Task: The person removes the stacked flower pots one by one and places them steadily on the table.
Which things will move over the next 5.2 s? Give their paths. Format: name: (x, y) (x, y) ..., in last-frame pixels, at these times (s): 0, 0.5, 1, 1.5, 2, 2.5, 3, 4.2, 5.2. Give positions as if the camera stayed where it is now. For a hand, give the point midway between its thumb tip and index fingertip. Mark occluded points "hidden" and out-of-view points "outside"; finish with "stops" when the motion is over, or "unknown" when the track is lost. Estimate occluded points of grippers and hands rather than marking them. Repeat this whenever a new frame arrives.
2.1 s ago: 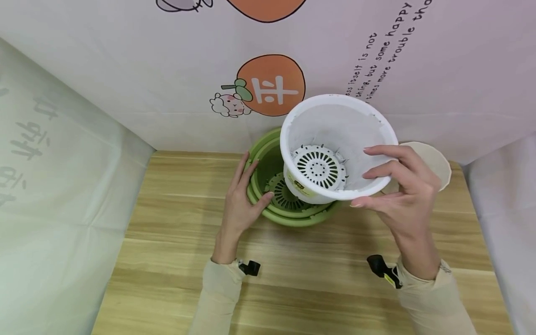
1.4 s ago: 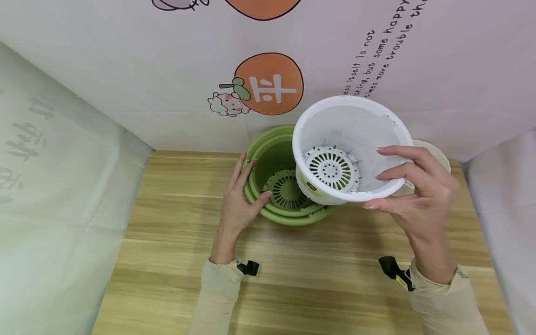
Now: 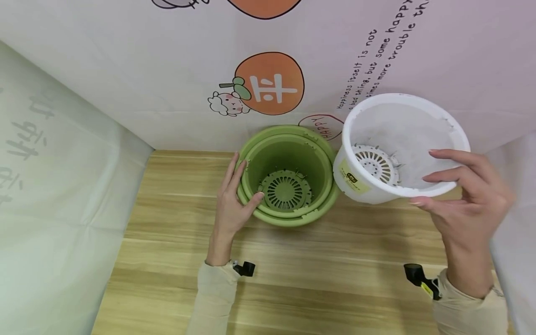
white plastic flower pot: (402, 149) (411, 148) (415, 150) (405, 157) (395, 165) (387, 172) (385, 174) (378, 181) (372, 185)
right hand: (426, 187) (432, 184) (434, 187) (423, 188) (411, 196) (402, 199) (399, 200) (388, 207) (381, 212)

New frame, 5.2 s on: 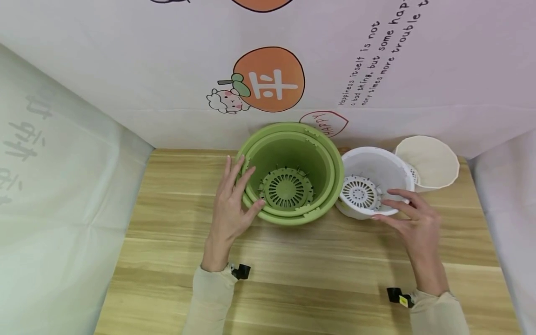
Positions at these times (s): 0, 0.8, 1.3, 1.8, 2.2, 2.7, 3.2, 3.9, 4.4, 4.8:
left hand: (265, 183) (272, 194) (275, 200) (280, 205) (281, 209) (279, 212) (279, 213) (280, 213) (279, 217) (280, 219)
right hand: (385, 210) (384, 207) (402, 196) (399, 189) (377, 186) (353, 181) (335, 182) stops

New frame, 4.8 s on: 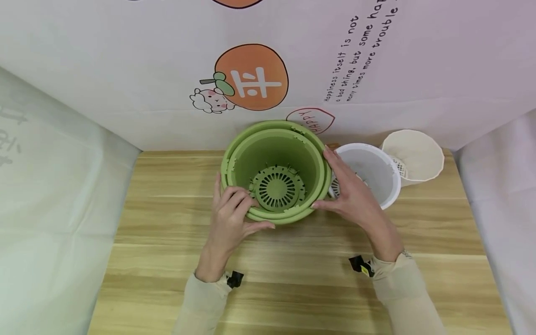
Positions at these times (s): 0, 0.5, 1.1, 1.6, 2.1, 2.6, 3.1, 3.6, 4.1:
smaller green plastic flower pot: (276, 172) (271, 173) (271, 172) (269, 169) (268, 168) (267, 162) (265, 156) (258, 150) (246, 144)
left hand: (269, 219) (266, 219) (267, 218) (265, 218) (269, 215) (268, 209) (264, 208) (256, 210) (242, 208)

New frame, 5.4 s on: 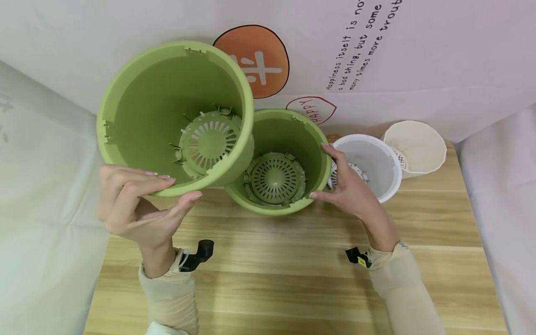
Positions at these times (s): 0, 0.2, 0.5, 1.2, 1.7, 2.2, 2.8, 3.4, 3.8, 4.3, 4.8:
smaller green plastic flower pot: (178, 120) (171, 121) (168, 123) (148, 125) (136, 128) (149, 135) (160, 145) (169, 153) (174, 156) (179, 161) (181, 161)
left hand: (185, 187) (181, 186) (179, 184) (162, 181) (154, 181) (169, 179) (178, 183) (183, 178) (191, 182) (197, 187) (200, 191)

